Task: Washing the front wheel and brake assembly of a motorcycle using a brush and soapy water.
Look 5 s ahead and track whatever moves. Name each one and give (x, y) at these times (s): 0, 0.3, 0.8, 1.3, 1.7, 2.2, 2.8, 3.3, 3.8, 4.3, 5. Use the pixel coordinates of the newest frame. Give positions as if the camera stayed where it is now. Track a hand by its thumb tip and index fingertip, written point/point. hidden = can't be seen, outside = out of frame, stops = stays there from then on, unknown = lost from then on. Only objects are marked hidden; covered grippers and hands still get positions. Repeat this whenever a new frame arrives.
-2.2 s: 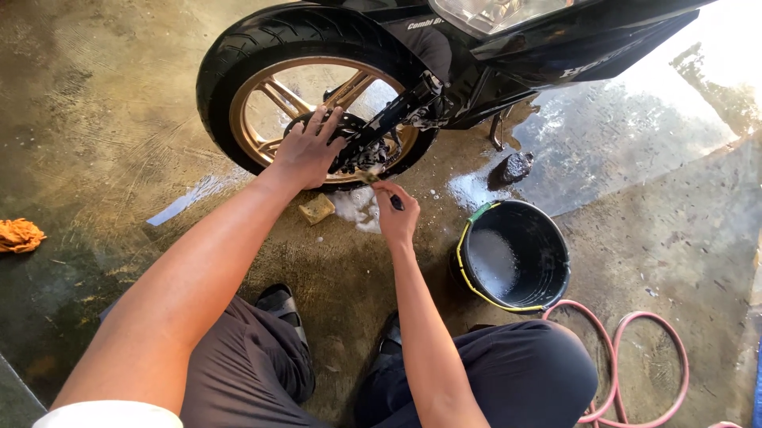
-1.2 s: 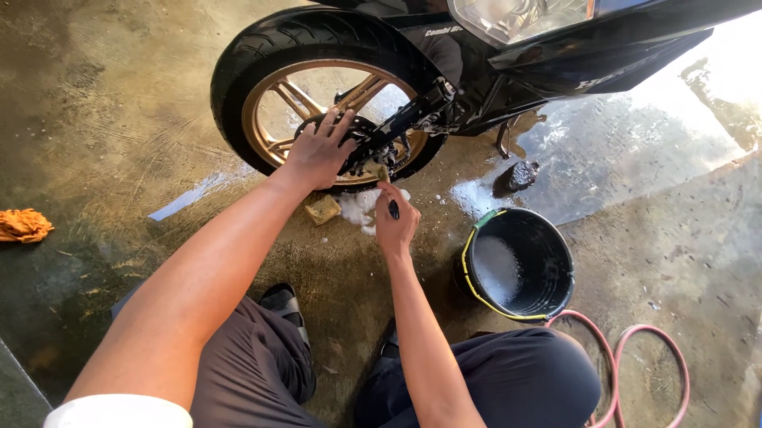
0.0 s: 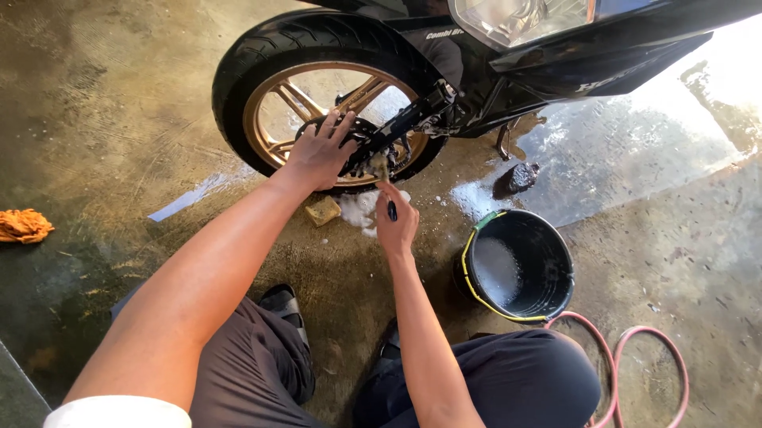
small cleaning brush with black handle: (385, 185) (392, 185) (387, 184) (378, 193) (384, 189) (378, 189) (377, 187) (372, 192) (370, 191) (367, 195) (372, 190)
right hand: (382, 197)/(375, 184) (388, 193)/(382, 182) (384, 194)/(377, 182) (376, 201)/(368, 190) (379, 197)/(372, 186) (376, 198)/(368, 188) (377, 194)/(367, 185) (371, 197)/(363, 187) (367, 198)/(360, 187) (363, 203)/(356, 191) (371, 199)/(364, 191)

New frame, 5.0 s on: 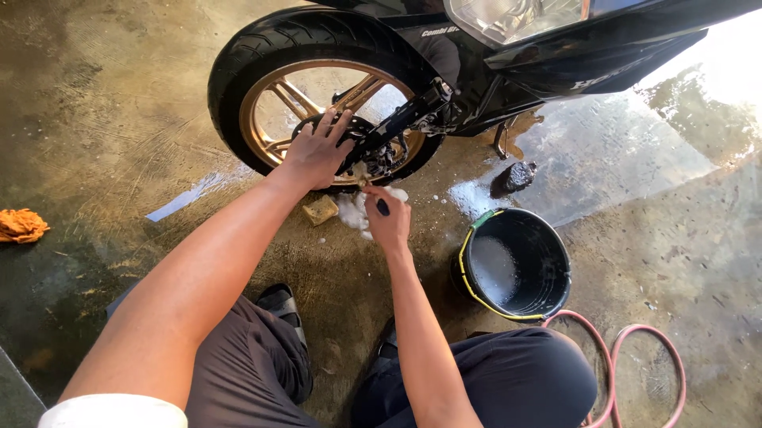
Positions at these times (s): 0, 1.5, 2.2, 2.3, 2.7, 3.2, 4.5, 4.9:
small cleaning brush with black handle: (370, 189) (535, 241) (483, 281) (480, 283) (521, 258) (560, 241) (460, 165) (448, 178)
left hand: (324, 161)/(347, 142) (435, 229)/(470, 206) (460, 240)/(484, 233) (459, 240)/(485, 234) (449, 243)/(487, 229) (441, 238)/(477, 221) (341, 183)/(369, 158) (343, 178)/(363, 148)
right hand: (369, 198)/(362, 191) (532, 244)/(529, 238) (485, 273)/(482, 268) (482, 275)/(480, 270) (524, 259)/(520, 254) (557, 245)/(555, 236) (454, 173)/(455, 162) (445, 182)/(440, 168)

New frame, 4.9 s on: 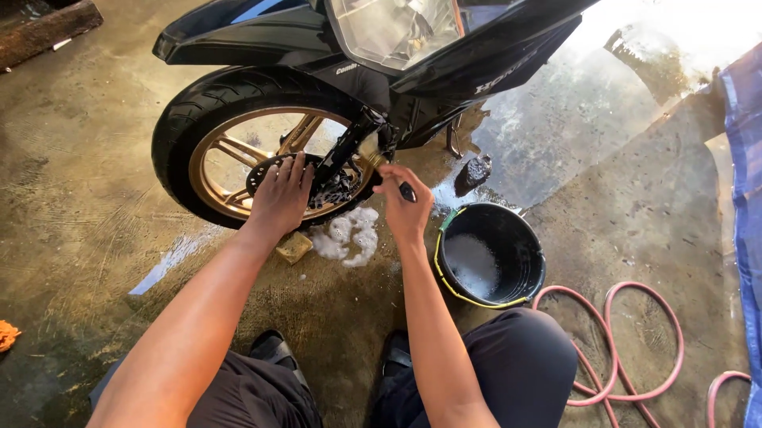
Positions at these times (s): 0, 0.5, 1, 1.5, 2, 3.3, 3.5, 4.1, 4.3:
left hand: (298, 198)/(309, 165) (296, 203)/(304, 165) (294, 196)/(310, 162) (292, 190)/(301, 152) (288, 183)/(293, 148) stops

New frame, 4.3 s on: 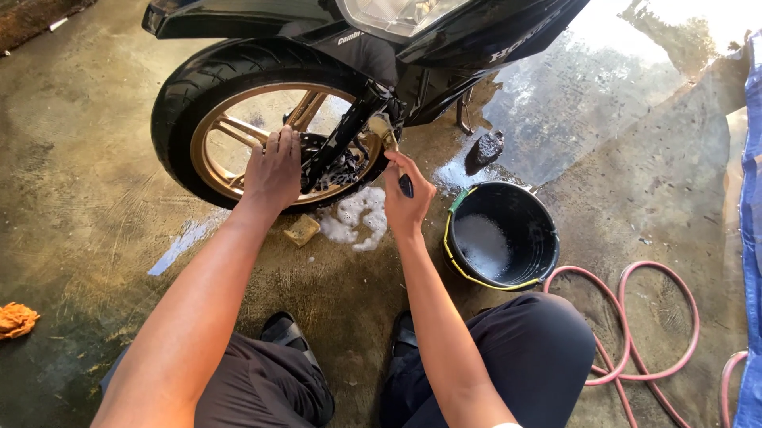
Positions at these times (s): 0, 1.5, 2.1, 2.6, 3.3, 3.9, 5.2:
small cleaning brush with black handle: (392, 152) (379, 161) (386, 160) (395, 147) (392, 131) (412, 121) (386, 125)
right hand: (392, 168)/(385, 154) (381, 169)/(370, 159) (388, 169)/(378, 153) (391, 162)/(385, 142) (384, 152)/(378, 135) (413, 134)/(403, 115) (391, 135)/(377, 120)

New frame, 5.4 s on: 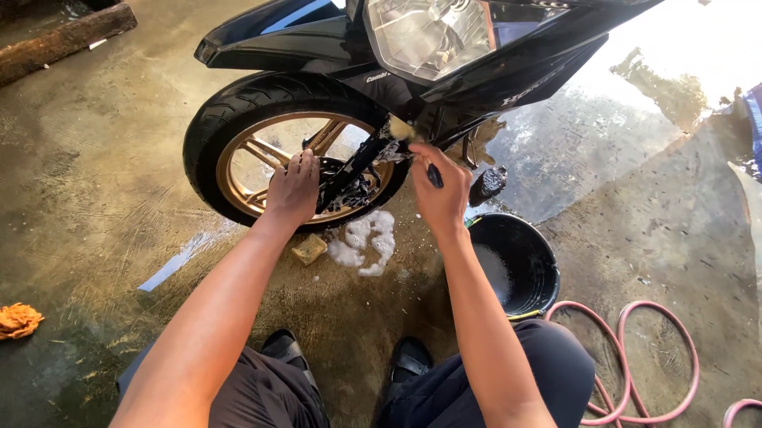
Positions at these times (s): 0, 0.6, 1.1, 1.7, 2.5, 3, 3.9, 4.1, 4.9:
small cleaning brush with black handle: (418, 149) (425, 151) (417, 153) (409, 153) (397, 160) (389, 166) (399, 171) (415, 165) (493, 246)
left hand: (306, 190)/(315, 157) (307, 189)/(314, 156) (306, 190)/(314, 158) (306, 189)/(313, 157) (306, 191)/(312, 158) (306, 191)/(312, 158) (320, 198)/(328, 160) (339, 199)/(348, 169) (415, 255)/(437, 223)
right hand: (419, 161)/(410, 145) (425, 153)/(413, 147) (419, 159)/(408, 151) (414, 164)/(402, 157) (397, 174)/(388, 167) (389, 176)/(381, 165) (400, 178)/(389, 167) (411, 177)/(403, 162) (493, 246)/(489, 240)

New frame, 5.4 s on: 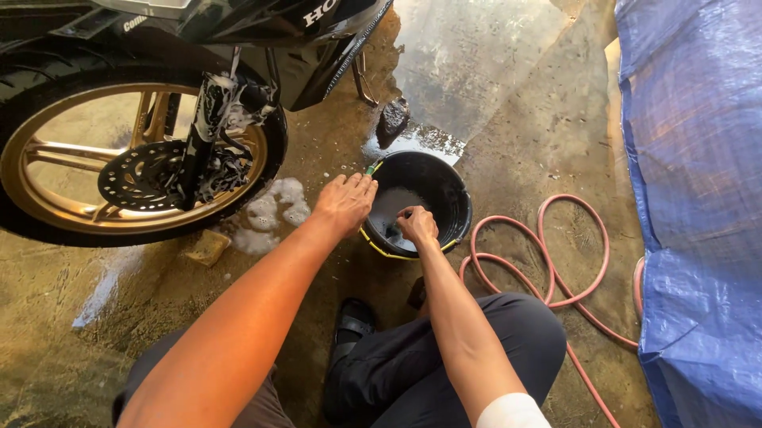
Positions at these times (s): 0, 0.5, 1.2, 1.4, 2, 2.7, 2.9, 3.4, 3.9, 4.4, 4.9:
small cleaning brush with black handle: (401, 221) (401, 193) (405, 181) (404, 181) (364, 125) (283, 125) (288, 125) (283, 139) (279, 131) (275, 134) (278, 138)
left hand: (358, 213)/(372, 181) (347, 208)/(359, 180) (336, 197)/(348, 179) (336, 201)/(349, 177) (304, 187)/(315, 146) (193, 177)/(192, 143) (198, 182)/(192, 147) (200, 184)/(195, 146) (203, 187)/(193, 147) (196, 182)/(193, 144) (196, 183)/(194, 143)
right hand: (402, 222)/(397, 218) (400, 194)/(397, 189) (404, 184)/(403, 176) (403, 181)/(401, 174) (368, 133)/(360, 124) (288, 136)/(277, 127) (295, 138)/(281, 126) (288, 149)/(277, 138) (288, 142)/(270, 127) (278, 145)/(262, 138) (284, 147)/(269, 138)

